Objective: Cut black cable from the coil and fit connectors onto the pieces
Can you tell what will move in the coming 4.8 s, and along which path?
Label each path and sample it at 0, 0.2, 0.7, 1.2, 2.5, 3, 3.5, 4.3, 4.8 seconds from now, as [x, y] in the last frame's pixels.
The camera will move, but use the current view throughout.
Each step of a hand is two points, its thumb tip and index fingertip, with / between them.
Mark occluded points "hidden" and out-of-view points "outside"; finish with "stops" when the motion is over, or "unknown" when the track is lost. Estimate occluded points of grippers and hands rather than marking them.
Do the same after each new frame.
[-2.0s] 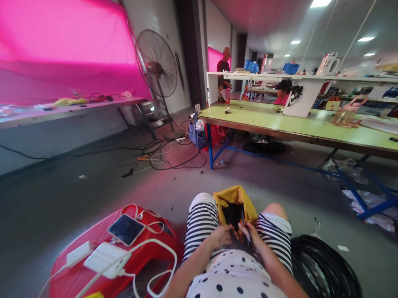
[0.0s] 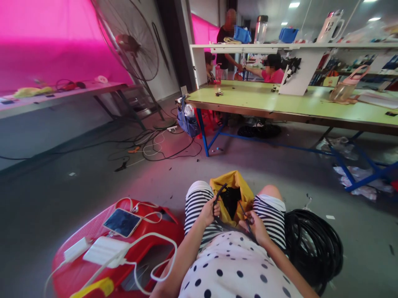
black and orange scissors: [246, 218] [250, 216] [252, 216] [252, 213] [270, 182] [261, 184] [239, 199] [239, 205] [239, 204]
black cable: [216, 203] [216, 201] [215, 201] [215, 203] [216, 204] [215, 196] [217, 194] [216, 188] [216, 185]
left hand: [216, 196]/[218, 199] [216, 196]/[219, 200] [216, 196]/[218, 199] [216, 196]/[219, 200] [216, 197]/[219, 202] [218, 190]/[219, 193] [222, 190]/[218, 193] [223, 185]/[220, 188] [222, 183]/[219, 185]
right hand: [236, 220]/[245, 217] [240, 217]/[247, 216] [244, 214]/[249, 216] [243, 210]/[248, 213] [266, 184]/[270, 178] [253, 188]/[257, 189] [233, 210]/[238, 208] [237, 207]/[239, 213] [235, 207]/[239, 210]

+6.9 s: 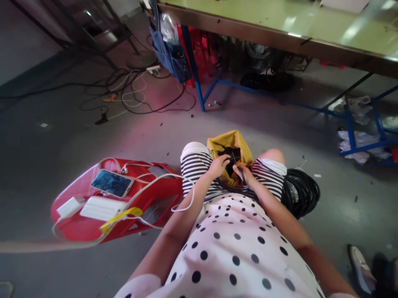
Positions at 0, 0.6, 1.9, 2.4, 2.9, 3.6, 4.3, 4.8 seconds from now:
black and orange scissors: [238, 166] [237, 167] hidden [239, 167] [239, 166] [236, 168] [213, 124] [193, 131]
black cable: [226, 159] [226, 162] [225, 159] [227, 159] [229, 159] [226, 163] [221, 170] [216, 173]
left hand: [229, 162]/[233, 162] [228, 163]/[230, 162] [228, 156]/[228, 158] [233, 158]/[227, 158] [235, 161]/[232, 161] [232, 161]/[229, 163] [226, 161]/[224, 166] [225, 159]/[221, 169]

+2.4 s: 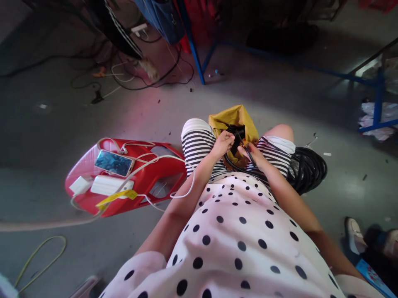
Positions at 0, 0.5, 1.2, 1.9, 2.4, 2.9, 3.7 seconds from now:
black and orange scissors: [244, 146] [244, 144] [241, 147] [214, 96] [191, 106] [255, 148] [245, 156]
black cable: [231, 137] [233, 138] [230, 141] [225, 149] [220, 152] [227, 140] [230, 140]
left hand: [238, 136]/[231, 137] [240, 139]/[237, 139] [236, 140]/[234, 141] [230, 140]/[228, 144] [229, 138]/[224, 148] [231, 130]/[231, 133] [232, 128]/[234, 134]
right hand: [234, 148]/[244, 151] [234, 147]/[245, 150] [230, 147]/[243, 150] [202, 95]/[214, 95] [169, 99]/[186, 102] [240, 147]/[252, 148] [232, 159]/[246, 156]

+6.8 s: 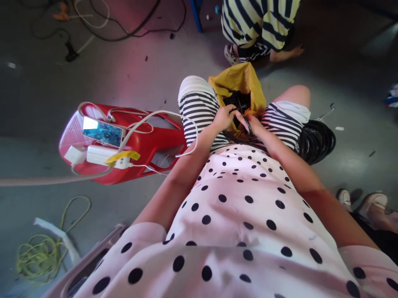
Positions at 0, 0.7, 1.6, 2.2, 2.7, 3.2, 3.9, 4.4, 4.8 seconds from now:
black and orange scissors: [245, 117] [244, 116] [249, 108] [250, 113] [248, 113] [246, 114] [248, 113] [255, 114] [257, 105]
black cable: [233, 112] [232, 112] [224, 103] [229, 104] [231, 105] [231, 110] [228, 109] [246, 125] [231, 102]
left hand: [236, 112]/[238, 113] [236, 114]/[236, 115] [231, 97]/[227, 103] [235, 104]/[234, 103] [237, 107]/[238, 105] [236, 112]/[238, 111] [236, 104]/[232, 108] [252, 112]/[247, 120] [235, 102]/[236, 109]
right hand: [231, 114]/[240, 123] [230, 115]/[241, 121] [240, 101]/[244, 118] [236, 111]/[246, 120] [233, 111]/[245, 119] [232, 114]/[245, 122] [234, 110]/[248, 119] [246, 105]/[248, 119] [246, 98]/[251, 114]

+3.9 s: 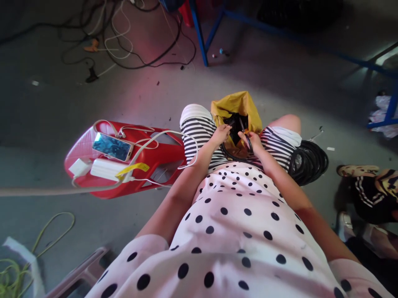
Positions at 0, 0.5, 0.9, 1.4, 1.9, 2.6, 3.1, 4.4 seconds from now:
black and orange scissors: [246, 133] [252, 134] [254, 127] [246, 138] [249, 136] [247, 135] [249, 136] hidden
black cable: [228, 129] [244, 144] [231, 124] [230, 126] stops
left hand: [235, 125]/[232, 129] [249, 133]/[245, 140] [235, 124]/[235, 130] [234, 127]/[234, 126] stops
right hand: [233, 131]/[246, 139] [244, 127]/[246, 139] [244, 122]/[249, 134] [234, 138]/[245, 143] [236, 134]/[246, 139] [235, 132]/[247, 139] [238, 130]/[244, 139] unknown

